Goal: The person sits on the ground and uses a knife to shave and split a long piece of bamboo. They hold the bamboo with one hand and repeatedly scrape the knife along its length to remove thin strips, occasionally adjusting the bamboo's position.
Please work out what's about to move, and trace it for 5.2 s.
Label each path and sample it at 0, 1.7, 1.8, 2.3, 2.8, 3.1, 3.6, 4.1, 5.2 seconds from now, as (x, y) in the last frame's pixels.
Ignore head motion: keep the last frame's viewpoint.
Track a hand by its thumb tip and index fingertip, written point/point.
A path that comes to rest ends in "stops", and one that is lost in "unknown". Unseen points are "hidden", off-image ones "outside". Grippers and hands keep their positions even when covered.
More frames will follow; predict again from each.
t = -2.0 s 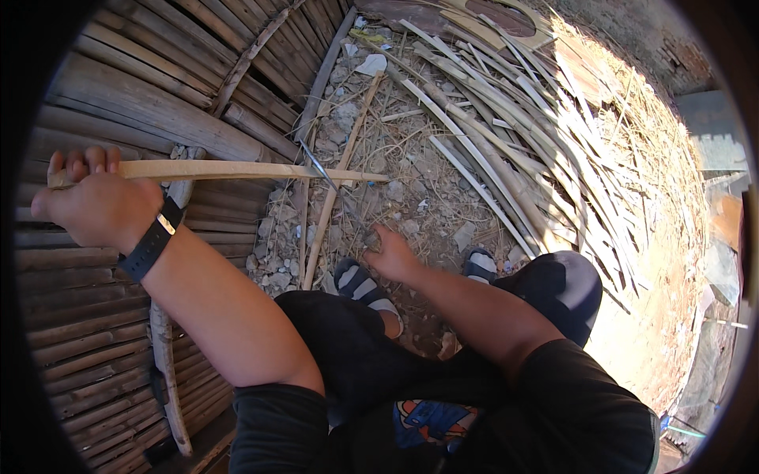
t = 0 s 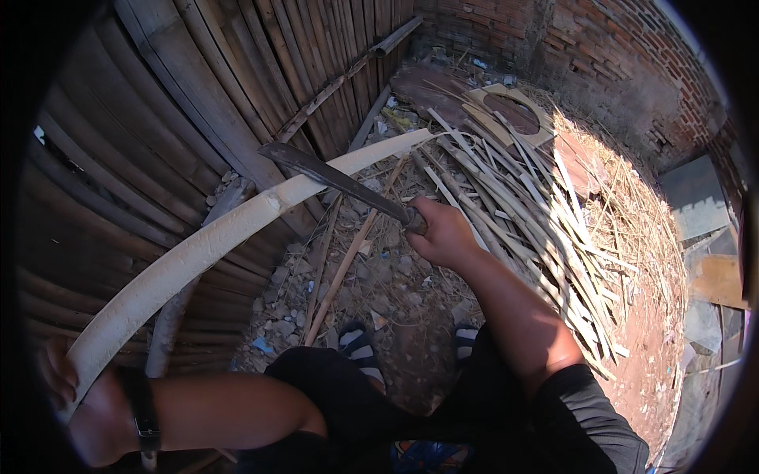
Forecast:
long bamboo slat: hidden (256, 220) (259, 215) (294, 222) (315, 202) (295, 212) (316, 200) (303, 220) (304, 216)
machete knife: (350, 187) (424, 165) (423, 160) (386, 204) (330, 208) (312, 224) (340, 219) (338, 235) (385, 255)
right hand: (411, 233)/(414, 211) (443, 228)/(449, 209) (437, 228)/(444, 208) (426, 252)/(425, 230) (354, 281)/(359, 262) (349, 299)/(352, 272) (365, 283)/(371, 264) (359, 296)/(360, 281) (385, 302)/(393, 293)

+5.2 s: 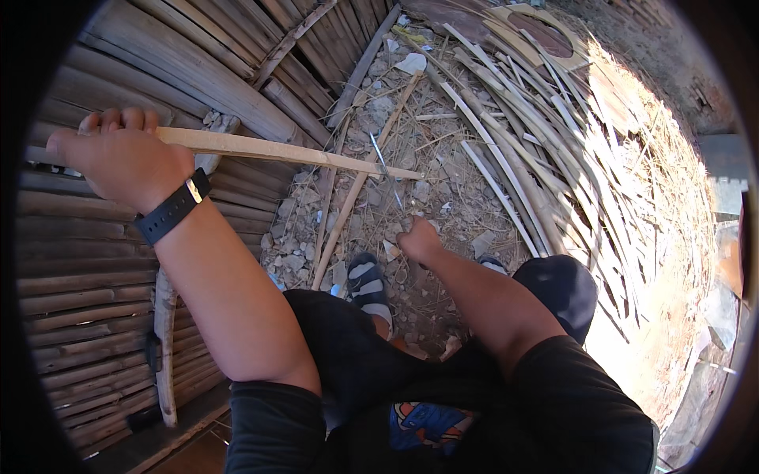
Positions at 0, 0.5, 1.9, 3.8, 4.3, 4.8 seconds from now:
long bamboo slat: (255, 148) (260, 150) (212, 150) hidden (206, 170) (245, 145)
machete knife: (390, 180) (397, 187) (350, 127) (476, 99) (346, 123) (319, 154)
right hand: (391, 233)/(402, 222) (396, 235)/(404, 226) (407, 186)/(406, 159) (478, 149)/(488, 134) (384, 201)/(388, 174) (362, 229)/(364, 204)

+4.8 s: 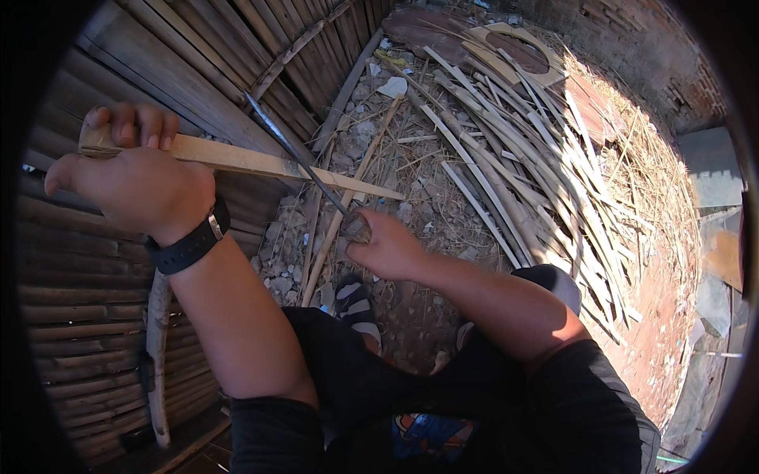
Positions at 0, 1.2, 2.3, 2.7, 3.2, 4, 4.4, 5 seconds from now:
long bamboo slat: (249, 161) (227, 150) (241, 151) (247, 156) (250, 162) (250, 162) (209, 156) (229, 115)
machete knife: (312, 173) (295, 157) (321, 163) (353, 179) (344, 187) (381, 196) (373, 189) (365, 122)
left hand: (51, 192)/(117, 109) (68, 142)/(120, 110) (67, 132)/(121, 103) (72, 145)/(112, 106) (70, 145)/(107, 121) (73, 154)/(108, 122) (87, 139)/(116, 118) (127, 78)/(161, 41)
right hand: (353, 246)/(354, 222) (339, 254)/(339, 217) (361, 243)/(363, 218) (374, 246)/(381, 229) (368, 254)/(376, 238) (384, 251)/(389, 244) (383, 247)/(386, 239) (418, 193)/(435, 166)

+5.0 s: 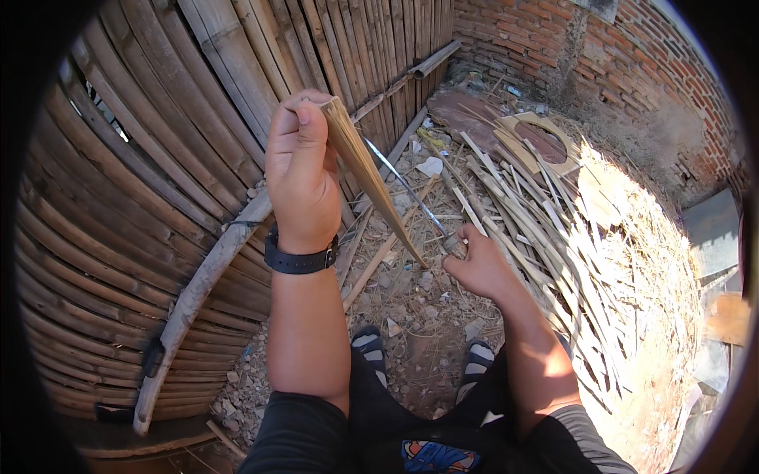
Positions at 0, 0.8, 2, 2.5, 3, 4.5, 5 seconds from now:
long bamboo slat: (368, 175) (372, 174) (387, 156) (368, 178) (364, 184) (347, 185) (337, 219)
machete knife: (415, 198) (403, 99) (425, 164) (421, 201) (418, 216) (416, 255) (392, 251)
left hand: (299, 113)/(325, 99) (325, 103)/(322, 92) (271, 104)/(258, 85) (351, 114)/(319, 75) (355, 114)/(316, 74) (273, 106)/(292, 89) (207, 132)/(236, 148)
right hand: (449, 259)/(463, 240) (490, 220)/(487, 194) (468, 231)/(495, 223) (457, 257)/(481, 246) (450, 268)/(473, 252) (421, 288)/(436, 288) (403, 301)/(411, 286)

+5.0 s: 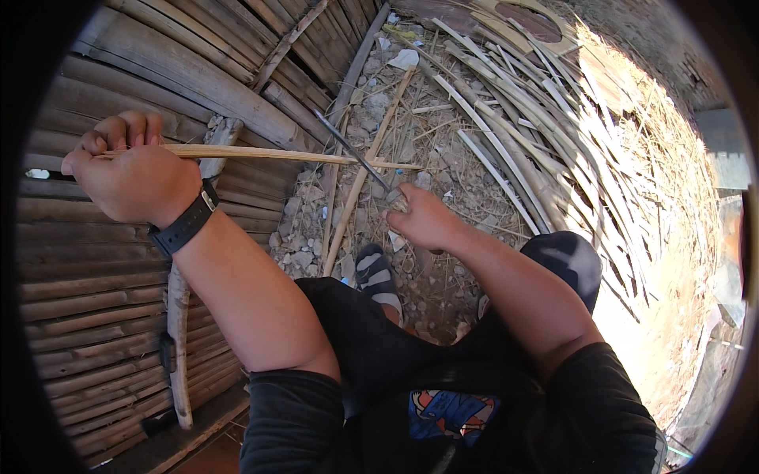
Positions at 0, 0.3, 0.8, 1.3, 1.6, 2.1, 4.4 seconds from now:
long bamboo slat: (249, 152) (249, 162) (262, 156) (260, 151) (262, 162) (250, 183) (245, 191)
machete knife: (362, 161) (318, 170) (347, 170) (403, 173) (364, 172) (372, 189) (390, 199)
left hand: (72, 151)/(104, 143) (77, 154)/(100, 158) (82, 146)/(104, 156) (78, 157)/(100, 159) (86, 149)/(98, 164) (57, 189)/(67, 196) (75, 184)/(62, 189)
right hand: (387, 217)/(395, 197) (364, 234)/(368, 206) (378, 231)/(383, 207) (403, 220)/(411, 202) (389, 231)/(398, 214) (385, 242)/(395, 225) (394, 244)/(407, 233)

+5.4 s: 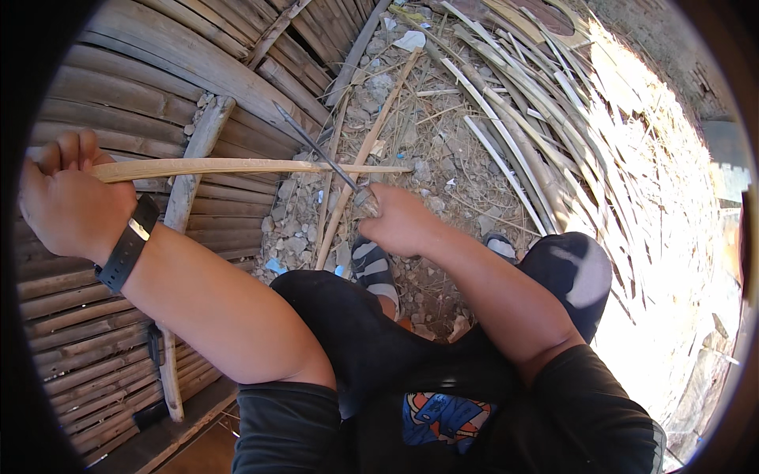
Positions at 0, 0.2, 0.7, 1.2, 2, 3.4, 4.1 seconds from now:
long bamboo slat: (231, 166) (232, 161) (236, 166) (223, 161) hidden (217, 148) (243, 159)
machete knife: (330, 162) (325, 158) (357, 173) (345, 149) (439, 92) (346, 158) (403, 188)
right hand: (368, 221)/(372, 194) (361, 226)/(366, 203) (380, 233)/(390, 215) (364, 217)/(367, 197) (439, 191)/(444, 182) (372, 230)/(381, 208) (402, 238)/(415, 228)

